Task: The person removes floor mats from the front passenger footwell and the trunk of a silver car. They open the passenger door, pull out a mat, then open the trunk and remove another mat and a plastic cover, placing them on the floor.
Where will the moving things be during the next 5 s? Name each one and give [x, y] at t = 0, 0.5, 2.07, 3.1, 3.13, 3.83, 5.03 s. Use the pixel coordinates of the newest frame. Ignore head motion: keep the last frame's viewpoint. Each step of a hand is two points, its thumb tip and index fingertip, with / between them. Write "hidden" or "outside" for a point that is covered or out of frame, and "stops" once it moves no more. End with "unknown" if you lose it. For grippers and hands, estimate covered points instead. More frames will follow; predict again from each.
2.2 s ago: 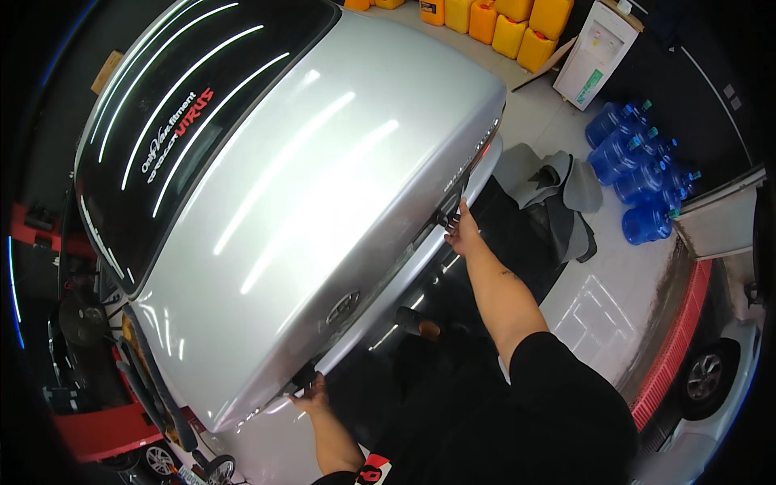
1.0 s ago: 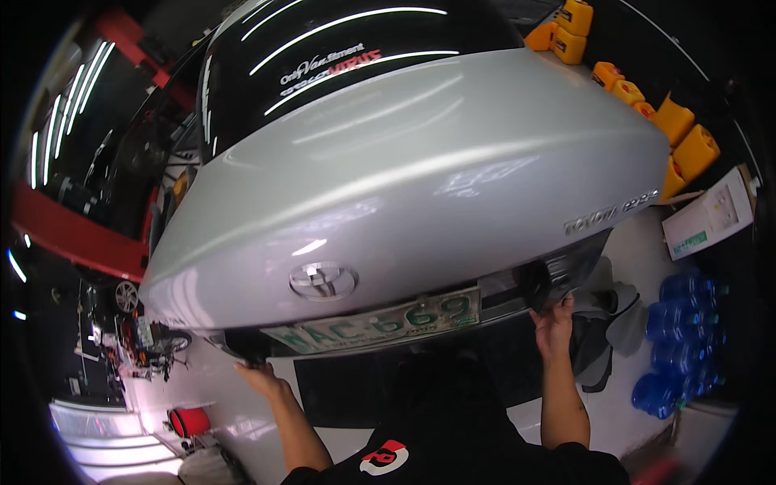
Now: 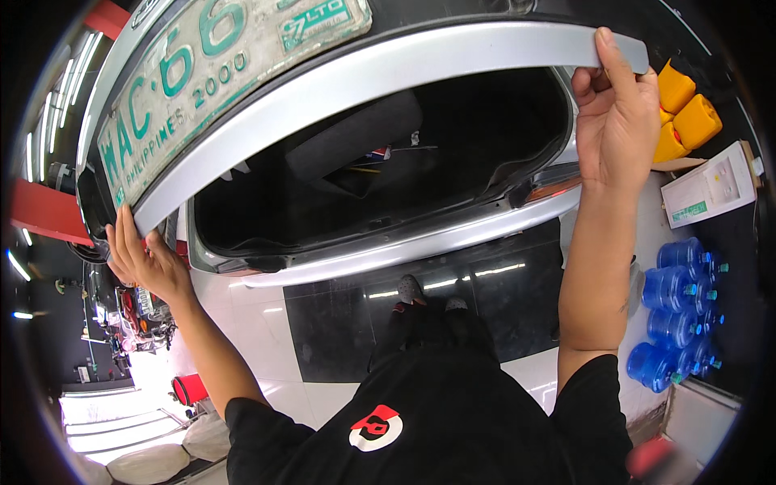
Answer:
silver trunk lid: [267, 67] [149, 61] [127, 88] [205, 49] stops
dark gray fabric organizer bag: [358, 145] [358, 145] [358, 145] [364, 125] [362, 122] [347, 117] [346, 115]
left hand: [152, 227]/[122, 205] [90, 163]/[82, 144] [71, 143]/[64, 123] [340, 167]/[347, 138] [335, 162]/[343, 134] [313, 126]/[311, 118] [299, 135]/[301, 130]
right hand: [609, 40]/[608, 38] outside [526, 207]/[530, 200] [534, 155]/[541, 145] [534, 154]/[542, 144] [521, 152]/[528, 140] [366, 203]/[367, 207]

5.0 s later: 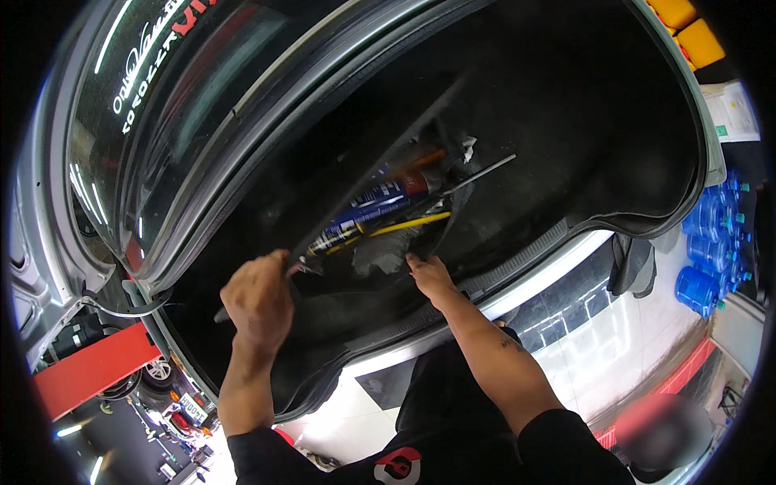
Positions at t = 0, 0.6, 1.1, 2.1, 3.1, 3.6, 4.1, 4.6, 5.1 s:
dark gray fabric organizer bag: [364, 200] [406, 231] [406, 214] [407, 227] [426, 432] outside outside outside [275, 476]
left hand: [287, 266]/[287, 260] [399, 301]/[397, 277] [359, 191]/[333, 171] [328, 205]/[322, 209] [370, 463]/[369, 461] outside outside outside outside
right hand: [409, 261]/[410, 261] [444, 280]/[442, 273] [444, 285]/[444, 283] [424, 312]/[421, 313] [491, 440]/[494, 423] [443, 484]/[443, 474] outside outside/[348, 484] [291, 479]/[300, 471]

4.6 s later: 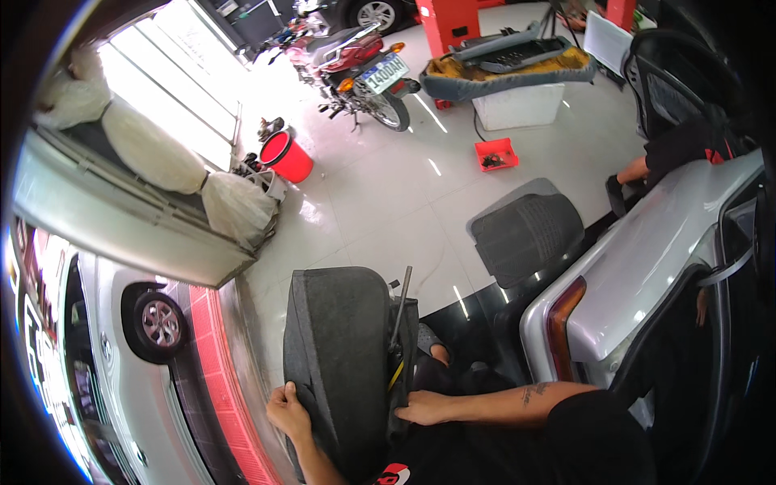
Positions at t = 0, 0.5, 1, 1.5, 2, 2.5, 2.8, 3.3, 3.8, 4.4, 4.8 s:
dark gray fabric organizer bag: [346, 364] [347, 235] [375, 136] [408, 102] [430, 133] [435, 148] [433, 155] [436, 143] [436, 121] stops
left hand: [289, 383]/[293, 394] [289, 254]/[287, 267] [330, 150]/[324, 162] [376, 104]/[371, 110] [405, 128]/[400, 132] [412, 145]/[409, 150] [390, 161]/[387, 172] [391, 158]/[398, 163] [412, 132]/[410, 138] [416, 187]/[410, 190] [420, 138]/[421, 135]
right hand: [394, 412]/[405, 415] [375, 307]/[389, 318] [396, 199]/[402, 216] [410, 151]/[409, 160] [426, 172]/[426, 176] [438, 181]/[442, 189] [453, 191]/[457, 194] [447, 176]/[452, 170] [458, 135]/[468, 134] [483, 261]/[492, 266] [431, 278]/[438, 286]

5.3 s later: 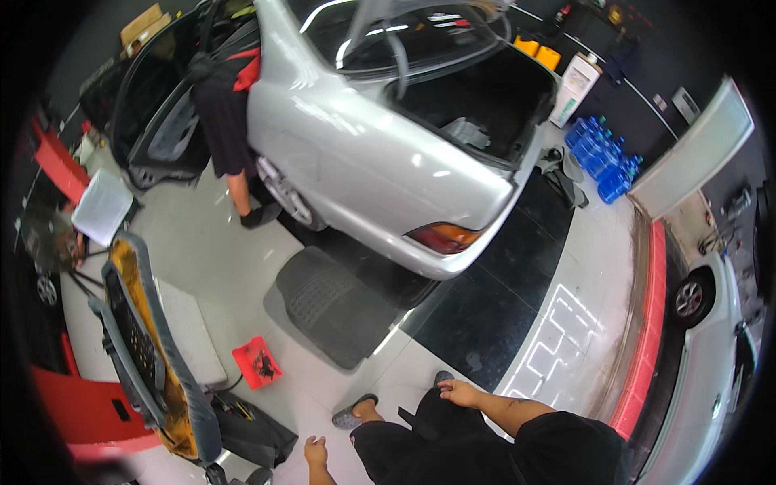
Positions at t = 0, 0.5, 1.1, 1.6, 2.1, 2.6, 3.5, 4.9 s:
silver notched cover plate: [466, 133] [466, 133] [466, 133] [466, 133] [466, 133] [467, 134] [493, 125] [553, 412]
left hand: [322, 438]/[313, 436] [439, 371]/[424, 360] [561, 282]/[554, 272] [561, 200]/[556, 199] [492, 152]/[487, 154] [469, 154]/[467, 161] [482, 142]/[479, 142] [553, 417]/[551, 421]
right hand: [440, 397]/[439, 385] [530, 362]/[530, 355] [552, 355]/[551, 353] [566, 321]/[563, 319] [564, 283]/[560, 287] [572, 315]/[569, 323] [593, 285]/[586, 284] [543, 261]/[533, 260]

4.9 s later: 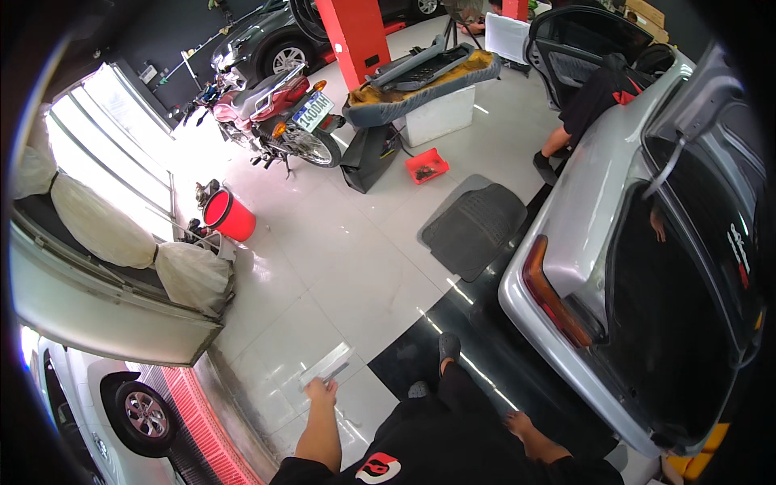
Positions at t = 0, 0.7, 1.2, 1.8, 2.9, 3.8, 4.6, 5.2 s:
silver notched cover plate: [327, 365] [316, 389] [310, 252] [342, 142] [369, 139] stops
left hand: [318, 379]/[314, 379] [292, 400]/[282, 398] [296, 269]/[293, 266] [323, 151]/[321, 147] [360, 140]/[361, 140] [361, 144]/[361, 143] [373, 162]/[371, 161] [397, 145]/[397, 143]
right hand: [501, 421]/[504, 413] [460, 266]/[462, 257] [465, 290]/[469, 288] [454, 230]/[460, 231] [386, 248]/[394, 264] [382, 239]/[390, 256] [360, 229]/[353, 246] [364, 241]/[350, 253]

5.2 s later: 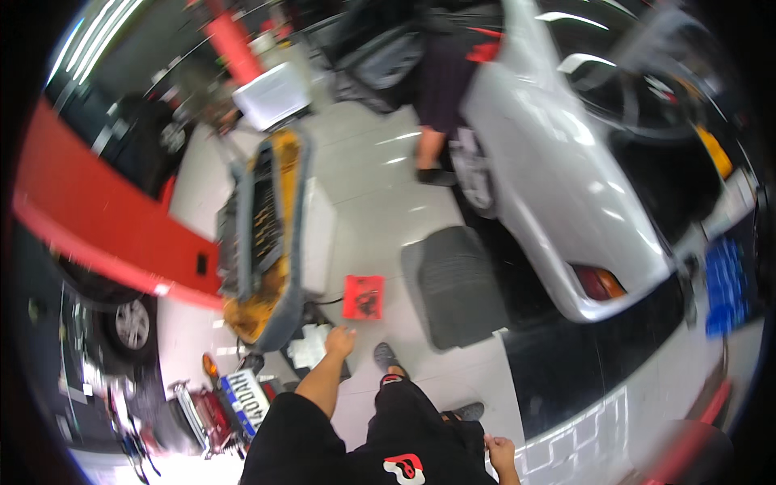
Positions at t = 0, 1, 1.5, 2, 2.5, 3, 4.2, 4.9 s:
black trunk carpet mat: [667, 182] [667, 182] [667, 182] [667, 182] [667, 182] [665, 188] [678, 176] [681, 173]
left hand: [354, 332]/[344, 327] [605, 375]/[602, 364] [664, 348]/[661, 339] [690, 268]/[686, 260] [634, 248]/[633, 240] [635, 254]/[638, 252] [657, 196]/[660, 191] [657, 187]/[659, 190]
right hand: [486, 435]/[487, 450] [560, 473]/[557, 472] [598, 455]/[595, 455] [678, 349]/[677, 346] [677, 240]/[680, 240] [670, 233]/[677, 236] stops

